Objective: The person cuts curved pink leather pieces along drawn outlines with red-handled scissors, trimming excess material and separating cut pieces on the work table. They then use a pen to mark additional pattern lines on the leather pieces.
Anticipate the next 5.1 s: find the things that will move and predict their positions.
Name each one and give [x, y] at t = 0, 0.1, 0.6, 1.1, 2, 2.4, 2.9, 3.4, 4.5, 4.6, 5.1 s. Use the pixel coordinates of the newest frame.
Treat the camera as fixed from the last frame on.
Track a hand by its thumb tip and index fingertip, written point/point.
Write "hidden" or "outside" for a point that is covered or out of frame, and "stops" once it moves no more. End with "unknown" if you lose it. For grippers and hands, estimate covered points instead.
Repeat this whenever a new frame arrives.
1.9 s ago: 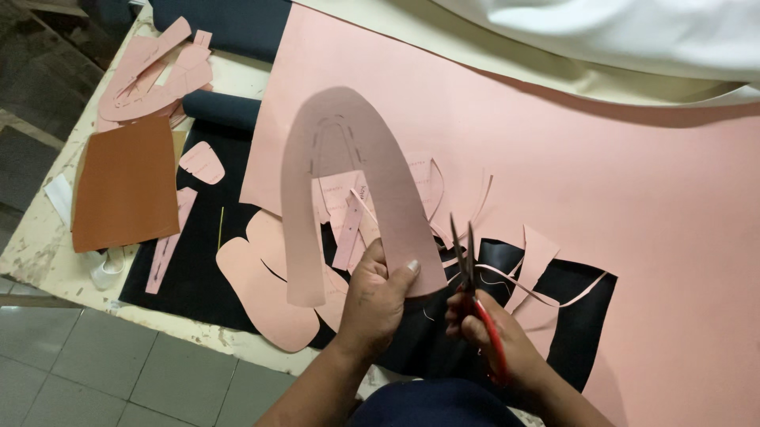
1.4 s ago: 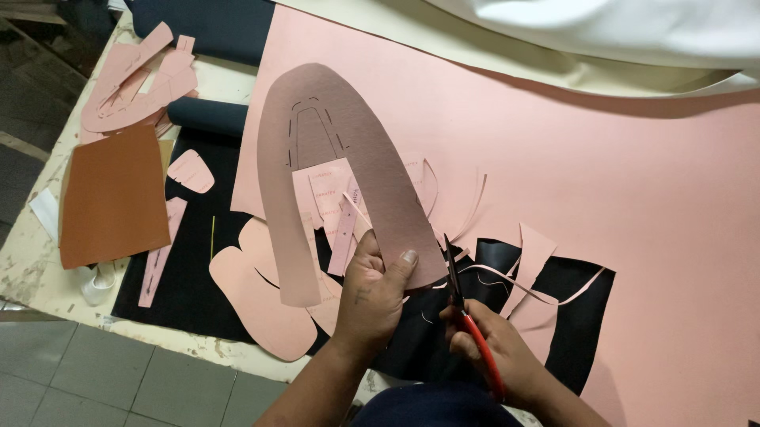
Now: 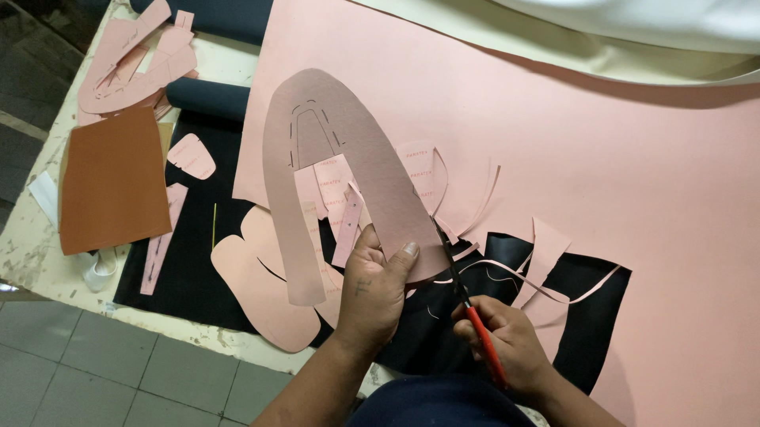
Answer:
U-shaped pink leather piece: [316, 142] [317, 143] [327, 156] [333, 159] [322, 161] [325, 162] [327, 166] [330, 160] [455, 230] [449, 232] [369, 224]
red-handled scissors: [465, 301] [467, 302] [465, 292] [464, 288] [465, 296] [466, 296] [462, 294] [465, 295] [548, 230] [537, 233] [480, 278]
left hand: [412, 243]/[413, 220] [412, 242]/[413, 220] [418, 253]/[423, 233] [418, 254]/[423, 234] [416, 252]/[420, 232] [416, 253]/[419, 233] [415, 259]/[419, 238] [420, 263]/[423, 245] [448, 294]/[460, 288] [448, 294]/[457, 287] [417, 253]/[425, 257]
right hand: [454, 323]/[454, 321] [455, 324]/[454, 324] [451, 311]/[447, 305] [453, 311]/[450, 308] [453, 317]/[455, 320] [451, 320]/[457, 324] [453, 317]/[450, 316] [452, 319]/[453, 318] [490, 258]/[486, 243] [487, 263]/[483, 245] [449, 317]/[454, 289]

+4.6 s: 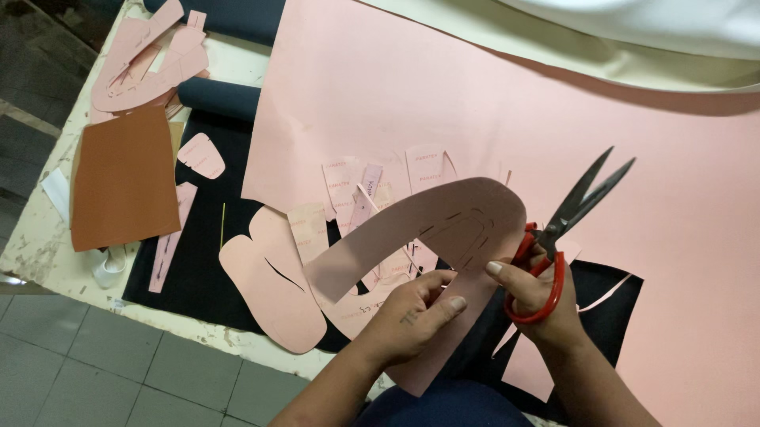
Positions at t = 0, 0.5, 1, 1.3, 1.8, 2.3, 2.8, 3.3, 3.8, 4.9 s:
U-shaped pink leather piece: [457, 237] [377, 227] [384, 223] [386, 225] [389, 225] [390, 226] [389, 227] [388, 226] [387, 227] [401, 249]
red-handled scissors: [547, 240] [487, 283] [467, 296] [466, 295] [468, 295] [469, 297] [470, 295] [471, 295] stops
left hand: [456, 300]/[465, 292] [425, 257]/[433, 262] [425, 265]/[433, 263] [429, 266]/[433, 268] [422, 260]/[430, 257] [421, 262]/[429, 256] [423, 261]/[430, 258] [423, 261]/[429, 259] [421, 260]/[427, 257] [430, 266]/[438, 264]
right hand: [496, 270]/[491, 251] [456, 322]/[461, 294] [457, 315]/[450, 302] [458, 316]/[449, 303] [458, 323]/[450, 308] [455, 322]/[447, 302] [459, 321]/[457, 317] [458, 319]/[456, 319] [457, 316]/[458, 318] [462, 310]/[448, 309]

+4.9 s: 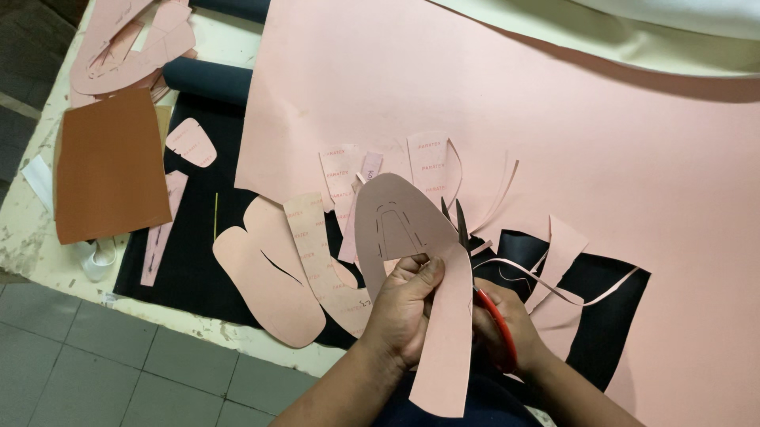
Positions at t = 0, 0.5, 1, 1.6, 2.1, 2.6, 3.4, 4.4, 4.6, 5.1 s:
U-shaped pink leather piece: [401, 241] [392, 234] [394, 233] [421, 229] [421, 241] [367, 203] [449, 271] [429, 255] [432, 253] [400, 238]
red-handled scissors: [474, 281] [499, 269] [509, 271] [536, 258] [528, 270] [508, 282] [532, 258] [518, 240] [528, 242] [534, 236]
left hand: [432, 258]/[440, 255] [432, 256]/[439, 255] [435, 253]/[444, 258] [375, 250]/[373, 229] [378, 255]/[381, 243] [337, 221]/[337, 211] [417, 282]/[426, 270] [410, 267]/[410, 250] [413, 264]/[418, 253] [375, 244]/[385, 238]
right hand: [464, 302]/[449, 301] [483, 287]/[471, 283] [467, 302]/[473, 288] [495, 292]/[491, 280] [493, 300]/[498, 285] [486, 301]/[486, 276] [491, 278]/[507, 268] [490, 248]/[527, 236] [493, 239]/[531, 230] [510, 227]/[543, 214]

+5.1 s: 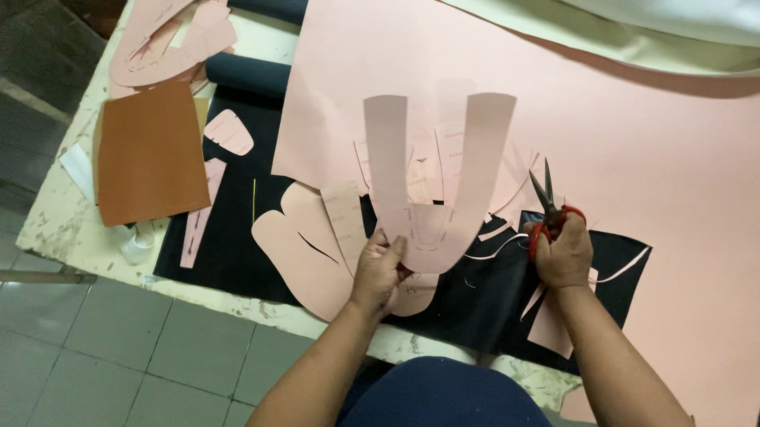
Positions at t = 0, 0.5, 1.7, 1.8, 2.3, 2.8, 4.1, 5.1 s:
U-shaped pink leather piece: [429, 221] [341, 212] [338, 178] [345, 180] [309, 193] [317, 192] [400, 212] [402, 219]
red-handled scissors: [552, 217] [517, 275] [521, 257] stops
black pen: [450, 263] [450, 263] [446, 256] [444, 254] [446, 174] [419, 198] [419, 235] [443, 222]
pink ruler-like template strip: [394, 190] [394, 190] [394, 190] [394, 190] [394, 190] [414, 182] [400, 225] [403, 228]
curved thin pink trimming: [489, 166] [489, 166] [489, 166] [489, 166] [581, 81] [583, 97] stops
slender pink trimming: [522, 184] [522, 184] [522, 184] [522, 184] [606, 108] stops
short pink scrap strip: [494, 231] [494, 231] [494, 231] [494, 231] [522, 150] stops
left hand: [405, 227]/[414, 221] [315, 218]/[326, 216] [308, 186]/[316, 183] [312, 185]/[319, 180] [275, 202]/[285, 197] [282, 201]/[291, 195] [405, 240]/[405, 203] [404, 242]/[408, 206]
right hand: [528, 211]/[557, 199] [494, 272]/[533, 266] [437, 285]/[465, 261] [443, 283]/[463, 265] [443, 184]/[459, 181] [406, 216]/[424, 203] [408, 247]/[413, 247] [416, 252]/[451, 231]

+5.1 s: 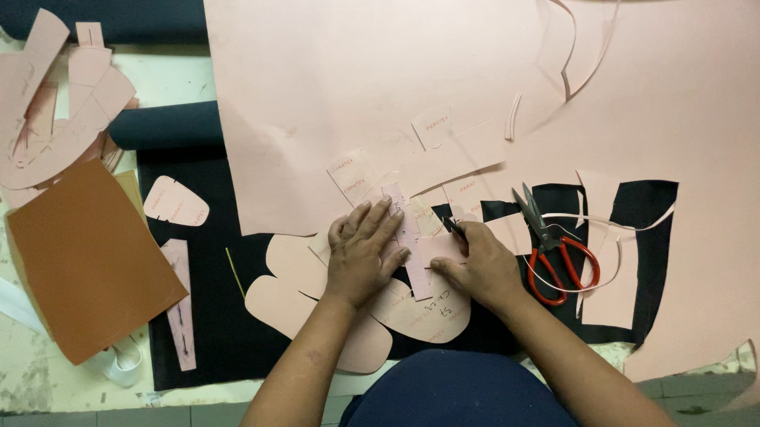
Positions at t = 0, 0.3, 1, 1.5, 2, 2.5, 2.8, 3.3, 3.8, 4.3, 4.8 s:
black pen: [455, 232] [454, 231] [454, 232] [456, 234] [462, 233] [454, 221] [452, 225] [445, 228] [447, 238] [451, 245] [453, 249]
right hand: [427, 258]/[456, 223] [420, 268]/[455, 220] [421, 272]/[456, 224] [421, 271]/[457, 223] [437, 247]/[457, 221] [439, 210]/[432, 205] [430, 220]/[424, 209] [424, 224]/[419, 210] [428, 237]/[426, 224] [433, 245]/[430, 236] [434, 248]/[431, 236]

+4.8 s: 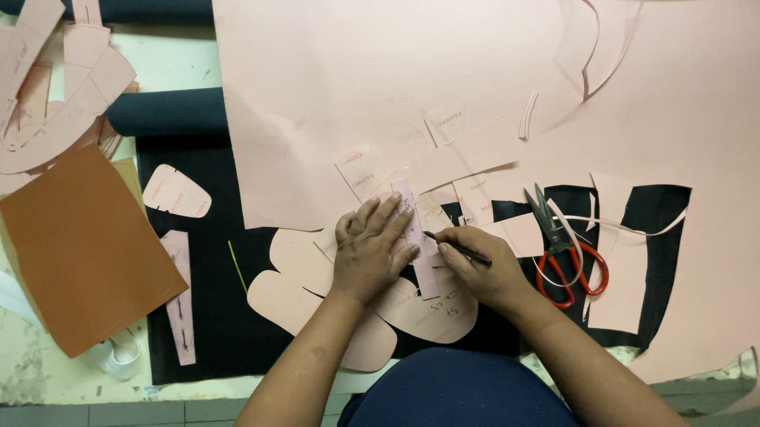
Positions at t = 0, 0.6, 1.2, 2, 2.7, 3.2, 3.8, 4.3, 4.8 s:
black pen: [460, 248] [454, 238] [449, 229] [459, 236] [552, 179] [556, 182] [548, 184] stops
pink ruler-like template strip: [417, 238] [417, 238] [417, 238] [417, 238] [554, 133] [558, 141] [554, 144] stops
long thin pink trimming: [598, 222] [598, 222] [598, 222] [598, 222] [645, 232] [683, 268] stops
left hand: [421, 250]/[411, 208] [421, 250]/[411, 208] [421, 249]/[412, 208] [417, 252]/[405, 209] [420, 234]/[397, 187] [415, 235]/[396, 189] [406, 239]/[375, 188] [404, 240]/[374, 191] [401, 241]/[375, 194]
right hand: [440, 247]/[437, 234] [434, 237]/[432, 223] [426, 224]/[426, 209] [447, 248]/[451, 248] [527, 176]/[549, 175] [536, 173]/[566, 158] [532, 180]/[560, 162] [532, 184]/[557, 169] [534, 184]/[559, 169]

